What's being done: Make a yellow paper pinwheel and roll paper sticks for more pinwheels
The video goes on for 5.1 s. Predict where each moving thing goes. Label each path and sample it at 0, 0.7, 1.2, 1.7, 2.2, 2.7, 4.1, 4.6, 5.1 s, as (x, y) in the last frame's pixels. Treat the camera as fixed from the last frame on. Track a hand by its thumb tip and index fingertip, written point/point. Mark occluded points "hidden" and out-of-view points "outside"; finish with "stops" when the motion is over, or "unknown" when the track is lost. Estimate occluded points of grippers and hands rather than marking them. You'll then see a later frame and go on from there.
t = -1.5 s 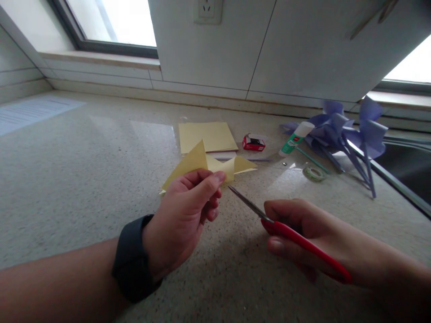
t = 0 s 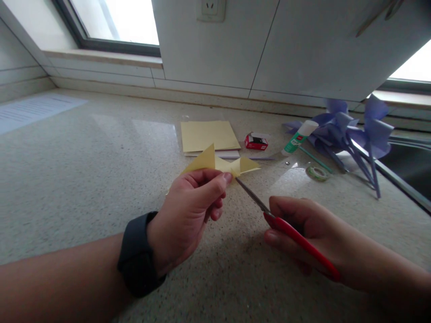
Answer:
yellow paper square with diagonal cuts: (215, 163) (211, 159) (212, 159) (212, 159) (212, 159) (212, 160) (218, 167) (220, 168) (226, 169)
red-handled scissors: (277, 221) (264, 219) (264, 219) (263, 218) (263, 217) (264, 217) (294, 223) (293, 222) (296, 225)
left hand: (239, 175)/(228, 188) (232, 167)/(225, 181) (233, 167)/(225, 182) (233, 166)/(225, 182) (232, 167)/(224, 184) (233, 168)/(224, 184) (243, 187)/(229, 200) (242, 187)/(230, 199) (244, 190)/(235, 198)
right hand: (256, 245)/(282, 241) (241, 231)/(272, 236) (244, 222)/(272, 235) (245, 223)/(274, 236) (244, 221)/(273, 235) (244, 222)/(275, 235) (277, 248)/(295, 242) (280, 252)/(294, 241) (292, 262)/(301, 247)

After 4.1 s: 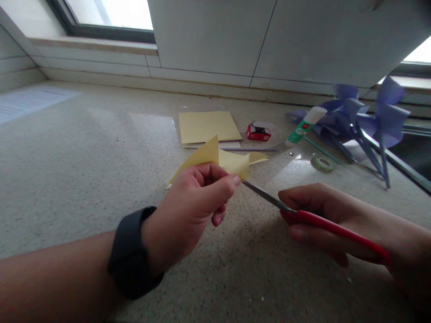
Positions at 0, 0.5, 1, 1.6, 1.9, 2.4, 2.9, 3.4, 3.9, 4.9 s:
yellow paper square with diagonal cuts: (218, 157) (220, 158) (226, 159) (232, 165) (233, 164) (241, 166) (247, 167) (257, 173) (261, 168) (246, 162)
red-handled scissors: (300, 215) (299, 215) (302, 218) (307, 228) (322, 241) (323, 194) (330, 163) (312, 159) (327, 155) (332, 165)
left hand: (245, 178)/(230, 192) (244, 178)/(231, 191) (246, 181)/(236, 189) (248, 184)/(238, 189) (249, 181)/(241, 188) (256, 199)/(249, 200) (256, 209)/(247, 196) (262, 213)/(267, 191) (260, 213)/(275, 191) (262, 197)/(263, 193)
right hand: (281, 241)/(301, 235) (285, 245)/(299, 235) (299, 256)/(307, 240) (300, 263)/(324, 245) (310, 268)/(324, 239) (317, 218)/(301, 216) (305, 170)/(316, 193) (288, 166)/(300, 177) (293, 173)/(305, 172) (279, 179)/(308, 182)

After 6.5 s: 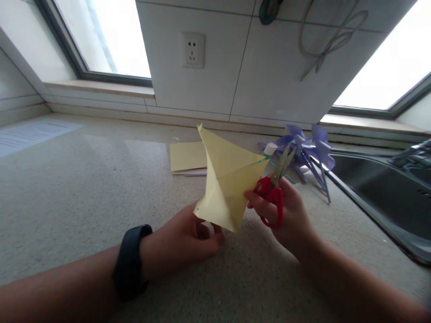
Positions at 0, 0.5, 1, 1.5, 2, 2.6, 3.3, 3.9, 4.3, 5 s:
yellow paper square with diagonal cuts: (224, 178) (205, 191) (206, 188) (202, 184) (204, 185) (204, 185) (203, 187) (204, 189) (203, 189) (197, 182)
red-handled scissors: (274, 186) (270, 191) (263, 193) (254, 201) (251, 196) (251, 196) (248, 198) (246, 199) (247, 197) (256, 213)
left hand: (226, 240)/(229, 223) (217, 211)/(218, 206) (224, 207)/(227, 200) (219, 202)/(216, 199) (221, 205)/(216, 192) (223, 210)/(220, 203) (226, 209)/(221, 202) (224, 207)/(219, 212) (224, 213)/(222, 210) (215, 201)/(210, 207)
right hand: (245, 194)/(257, 192) (240, 198)/(249, 197) (235, 203)/(246, 201) (226, 221)/(238, 206) (224, 217)/(235, 203) (223, 216)/(234, 201) (221, 215)/(233, 204) (222, 215)/(232, 204) (221, 216)/(233, 205) (246, 229)/(254, 232)

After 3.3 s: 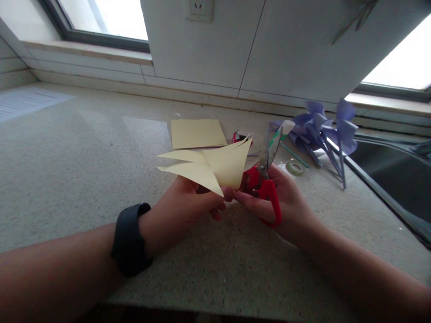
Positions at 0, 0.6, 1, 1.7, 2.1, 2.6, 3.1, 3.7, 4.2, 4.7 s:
yellow paper square with diagonal cuts: (211, 165) (211, 167) (210, 167) (203, 158) (199, 155) (200, 156) (199, 157) (200, 156) (200, 156) (205, 162)
red-handled scissors: (264, 178) (262, 179) (263, 177) (272, 195) (269, 214) (265, 213) (264, 212) (264, 211) (265, 212) (264, 176)
left hand: (237, 189)/(230, 182) (234, 187)/(227, 193) (235, 193)/(231, 190) (225, 179)/(219, 187) (219, 176)/(213, 183) (219, 177)/(214, 185) (220, 177)/(216, 185) (220, 178)/(219, 184) (221, 178)/(219, 184) (230, 188)/(227, 186)
right hand: (230, 195)/(244, 184) (232, 195)/(243, 184) (231, 196)/(244, 186) (261, 211)/(267, 215) (258, 242)/(271, 230) (253, 239)/(269, 229) (249, 235)/(267, 226) (250, 235)/(268, 227) (250, 236)/(267, 227) (237, 190)/(252, 193)

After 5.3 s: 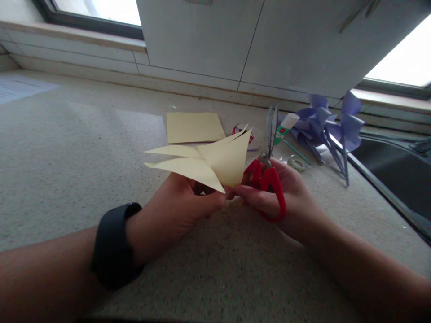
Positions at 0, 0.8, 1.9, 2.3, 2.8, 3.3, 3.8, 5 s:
yellow paper square with diagonal cuts: (207, 160) (206, 160) (196, 149) (196, 149) (196, 150) (194, 147) (194, 145) (191, 149)
red-handled scissors: (267, 168) (264, 173) (264, 206) (263, 206) (262, 205) (257, 206) (249, 205) (269, 211)
left hand: (238, 190)/(231, 197) (233, 189)/(225, 197) (217, 167)/(214, 175) (217, 169)/(215, 177) (218, 169)/(214, 177) (216, 165)/(212, 168) (215, 162)/(209, 167) (220, 171)/(218, 174)
right hand: (233, 189)/(246, 180) (230, 194)/(245, 183) (251, 235)/(271, 225) (250, 234)/(271, 224) (249, 232)/(272, 224) (237, 217)/(264, 222) (229, 218)/(261, 223) (252, 237)/(280, 228)

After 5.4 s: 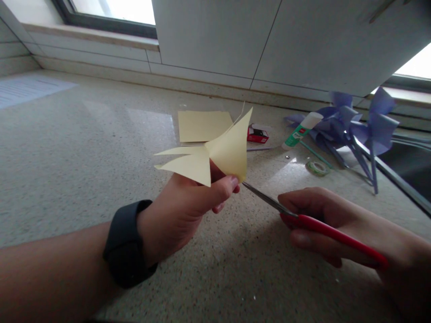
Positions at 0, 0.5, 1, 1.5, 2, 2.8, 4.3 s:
yellow paper square with diagonal cuts: (211, 151) (212, 155) (212, 154) (211, 154) (217, 158) (226, 166) (228, 164)
red-handled scissors: (300, 220) (302, 221) (302, 221) (301, 221) (303, 224) (311, 235) hidden
left hand: (243, 181)/(237, 178) (246, 186)/(241, 174) (247, 185)/(241, 173) (244, 185)/(240, 180) (244, 191)/(242, 184) (250, 209)/(247, 204) (250, 192)/(252, 201)
right hand: (286, 253)/(307, 241) (286, 248)/(311, 238) (290, 252)/(308, 238) (291, 255)/(308, 239) (300, 261)/(311, 242) (312, 268)/(326, 247) unknown

